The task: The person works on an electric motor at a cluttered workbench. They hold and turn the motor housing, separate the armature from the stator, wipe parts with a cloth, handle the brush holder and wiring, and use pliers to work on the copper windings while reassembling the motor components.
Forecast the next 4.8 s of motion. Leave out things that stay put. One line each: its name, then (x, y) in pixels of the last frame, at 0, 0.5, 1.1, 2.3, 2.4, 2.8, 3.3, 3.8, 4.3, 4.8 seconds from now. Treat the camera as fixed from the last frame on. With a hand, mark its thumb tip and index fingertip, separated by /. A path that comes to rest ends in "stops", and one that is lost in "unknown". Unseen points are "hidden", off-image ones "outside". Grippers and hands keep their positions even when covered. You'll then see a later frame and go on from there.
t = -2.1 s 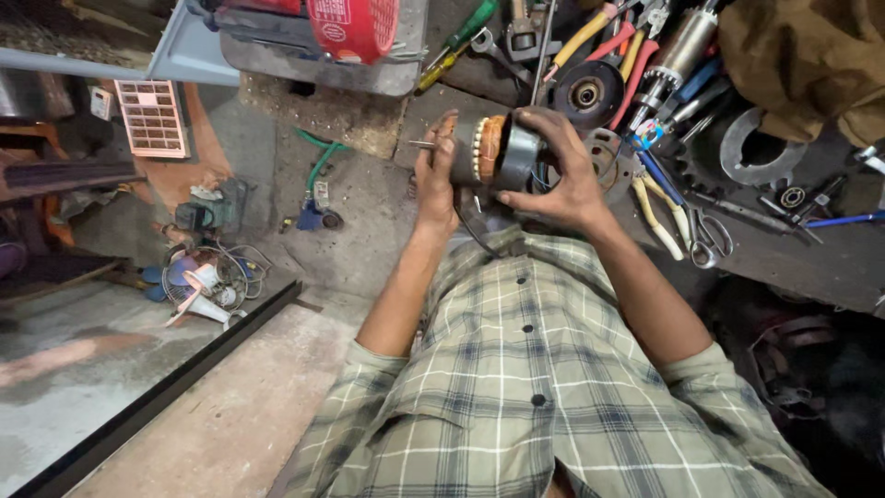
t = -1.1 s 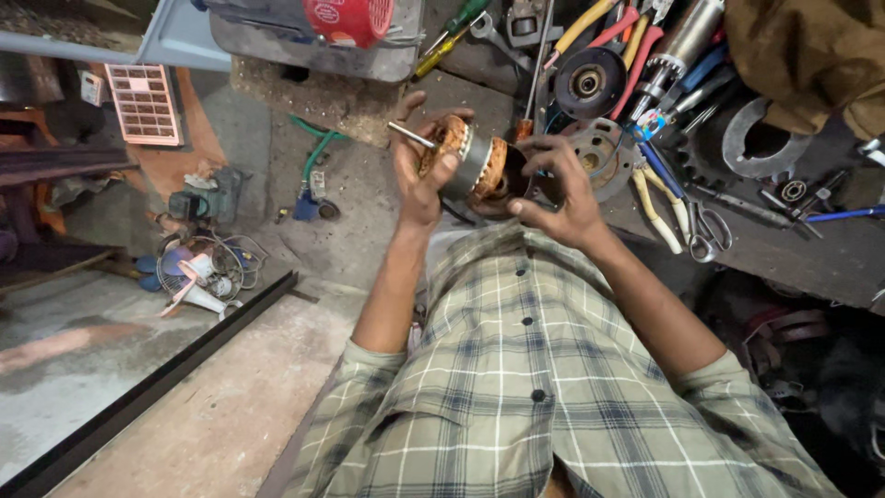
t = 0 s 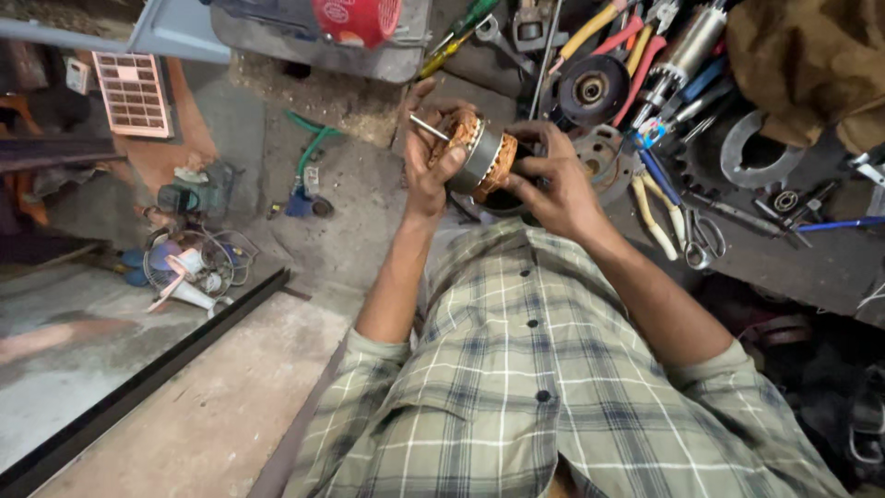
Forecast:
stator with copper windings: (480, 156) (480, 155) (485, 165) (466, 165) (469, 163) (460, 150) (482, 139) (492, 146) (485, 149) (456, 152)
black motor end cover: (509, 190) (508, 187) (515, 189) (496, 204) (497, 203) (528, 162) (537, 128) (549, 147) (532, 144) (484, 138)
metal rotor with shaft: (447, 138) (448, 146) (453, 150) (498, 186) (502, 182) (502, 153) (506, 129) (512, 140) (505, 143) hidden
left hand: (462, 152)/(431, 82) (469, 154)/(436, 89) (470, 157)/(437, 98) (444, 156)/(428, 108) (448, 158)/(433, 107) (435, 148)/(442, 97) (489, 189)/(493, 102) (502, 169)/(501, 108) (514, 178)/(509, 115) (475, 163)/(465, 113)
right hand: (504, 186)/(506, 167) (511, 195)/(513, 158) (515, 193)/(509, 166) (508, 211)/(515, 181) (511, 210)/(523, 173) (489, 203)/(530, 111) (525, 174)/(534, 81) (530, 183)/(550, 100) (517, 178)/(531, 105) (483, 167)/(483, 99)

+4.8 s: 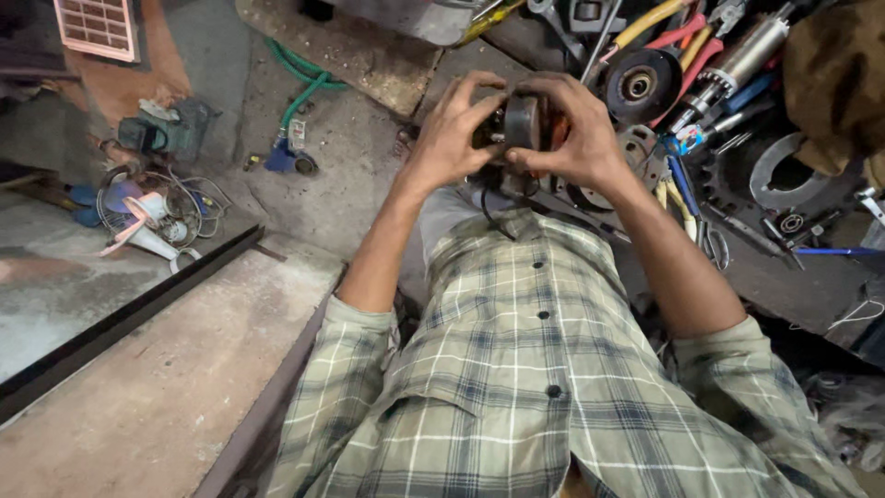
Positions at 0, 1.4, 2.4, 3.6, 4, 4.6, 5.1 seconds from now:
stator with copper windings: (489, 136) hidden (471, 125) (480, 108) stops
black motor end cover: (524, 126) (487, 127) (439, 111) (438, 103) stops
brown cloth: (838, 94) (838, 94) (838, 94) (825, 138) (747, 129) (750, 136) (833, 148)
left hand: (503, 148)/(503, 95) (582, 53)/outside (461, 156)/(450, 68) (557, 174)/(562, 132) (678, 272)/(717, 184) (634, 226)/(688, 130) (776, 138)/(754, 105)
right hand: (515, 155)/(528, 85) (497, 170)/(522, 97) (484, 144)/(485, 91) (833, 140)/(883, 116) (703, 171)/(739, 134) (727, 188)/(731, 96) (740, 241)/(678, 110)

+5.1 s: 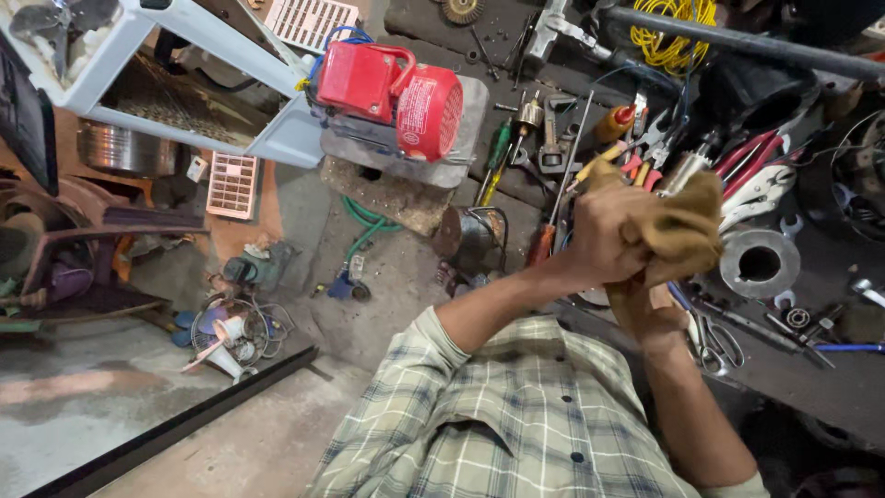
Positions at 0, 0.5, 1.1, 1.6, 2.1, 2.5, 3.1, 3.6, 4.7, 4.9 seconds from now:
stator with copper windings: (480, 234) (480, 234) (480, 232) (486, 253) (486, 247) (478, 248) stops
black motor end cover: (452, 235) (452, 235) (455, 237) (467, 264) (468, 256) (460, 257) (462, 255) (462, 248) (463, 259) (465, 263)
brown cloth: (673, 225) (708, 261) (810, 182) hidden hidden hidden hidden hidden hidden hidden
yellow-handled screwdriver: (491, 184) (491, 184) (491, 184) (481, 185) (543, 200) (491, 283) (479, 269) (476, 262) (484, 269) (490, 260)
left hand: (684, 233)/(668, 214) (692, 319)/(710, 275) (480, 250)/(465, 202) (481, 289)/(470, 230) (487, 275)/(468, 223) (484, 279)/(463, 226) (484, 270)/(465, 227) (487, 258)/(461, 223) (487, 276)/(460, 220) (475, 290)/(468, 224)
right hand: (688, 315)/(620, 223) (730, 251)/(714, 210) (776, 183)/(774, 175) (470, 197)/(483, 182) (551, 212)/(564, 179) (484, 290)/(494, 271) (477, 280)/(482, 261) (473, 282)/(479, 253) (480, 280)/(491, 261) (482, 268)/(495, 246)

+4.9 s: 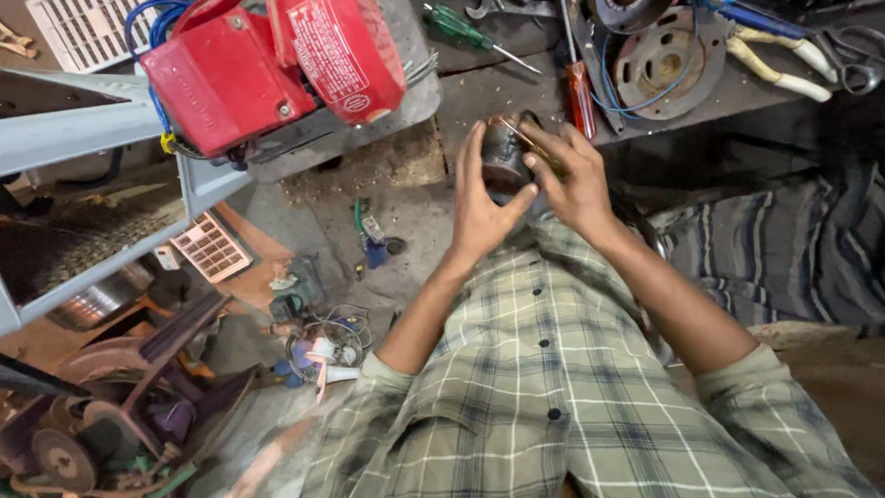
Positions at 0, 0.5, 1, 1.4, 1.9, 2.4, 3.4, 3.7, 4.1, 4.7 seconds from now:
stator with copper windings: (505, 142) (512, 137) (526, 145) (528, 149) (532, 149) (526, 147) (526, 146) (527, 142) stops
black motor end cover: (502, 169) (512, 162) (523, 170) (527, 172) (530, 172) (526, 170) (528, 170) (529, 165) stops
yellow-handled screwdriver: (541, 152) (573, 161) (577, 191) (575, 193) (572, 189) (564, 184) (567, 184) (565, 179) (561, 176) (569, 168)
left hand: (533, 189)/(476, 126) (549, 169)/(493, 105) (556, 185)/(509, 115) (558, 188)/(516, 113) (562, 189)/(519, 117) (558, 187)/(512, 117) (556, 179)/(513, 114) (561, 183)/(515, 115) (560, 181)/(513, 110) (562, 172)/(496, 110)
right hand: (524, 161)/(524, 127) (559, 166)/(558, 131) (565, 197)/(560, 168) (571, 203)/(565, 175) (574, 202)/(562, 172) (572, 208)/(557, 174) (582, 205)/(559, 164) (579, 213)/(559, 164) (574, 208)/(559, 163) (563, 180)/(564, 146)

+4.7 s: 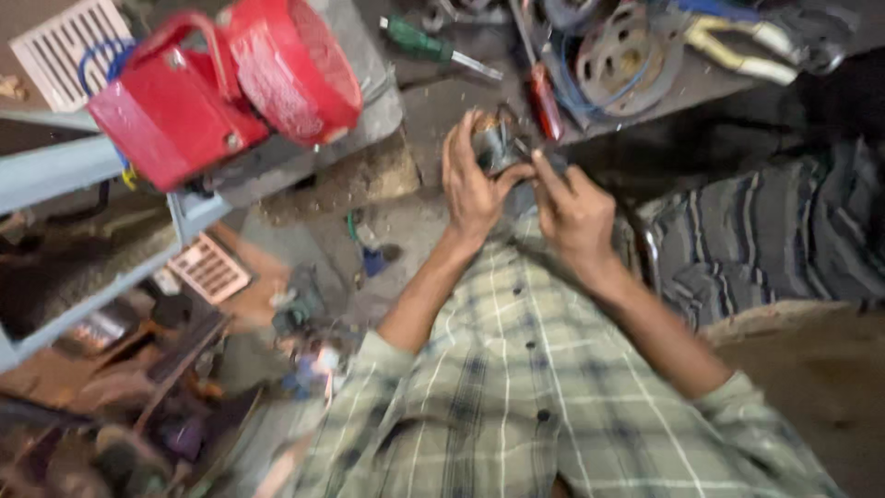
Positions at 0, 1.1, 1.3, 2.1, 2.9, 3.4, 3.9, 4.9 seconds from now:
left hand: (536, 170)/(465, 115) (541, 180)/(490, 127) (539, 181)/(489, 131) (540, 174)/(480, 131) (545, 178)/(490, 122) (546, 178)/(489, 138) stops
right hand: (538, 178)/(534, 145) (546, 198)/(535, 163) (543, 200)/(533, 168) (540, 188)/(538, 158) (550, 190)/(536, 160) (550, 181)/(545, 149) (552, 197)/(540, 169) (538, 191)/(535, 162)

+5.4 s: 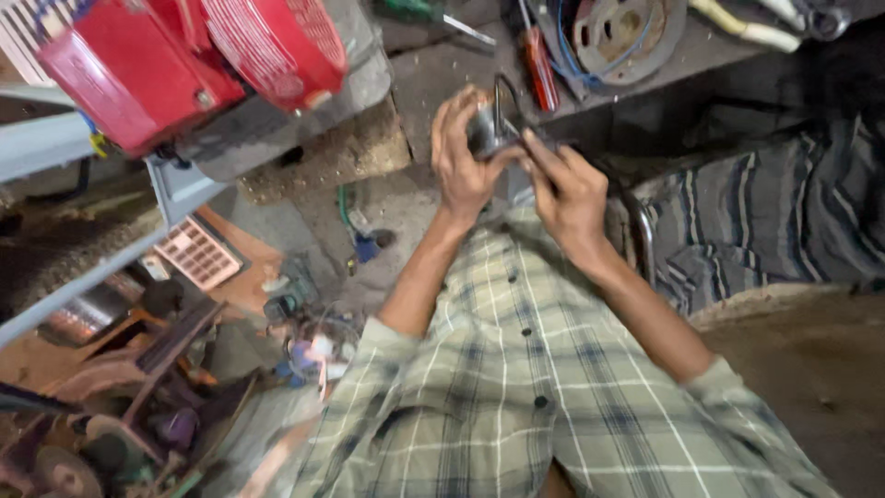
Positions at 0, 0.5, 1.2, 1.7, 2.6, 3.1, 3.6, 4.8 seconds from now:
black motor end cover: (492, 147) (487, 153) (478, 148) (481, 147) (501, 152) (504, 154) (502, 166) (485, 155)
yellow-handled screwdriver: (534, 152) (525, 132) (518, 126) (514, 119) (523, 140) (524, 167) (518, 188) (555, 118)
left hand: (530, 147)/(473, 99) (495, 146)/(488, 109) (470, 135)/(467, 120) (468, 123)/(465, 120) (498, 139)/(497, 119) (504, 153)/(501, 143) (497, 152)/(495, 150) (498, 145)/(494, 138)
right hand: (528, 162)/(530, 128) (505, 139)/(509, 116) (497, 133)/(499, 112) (497, 139)/(487, 102) (505, 169)/(509, 121) (514, 175)/(526, 151) (524, 171)/(517, 159) (537, 145)/(543, 122)

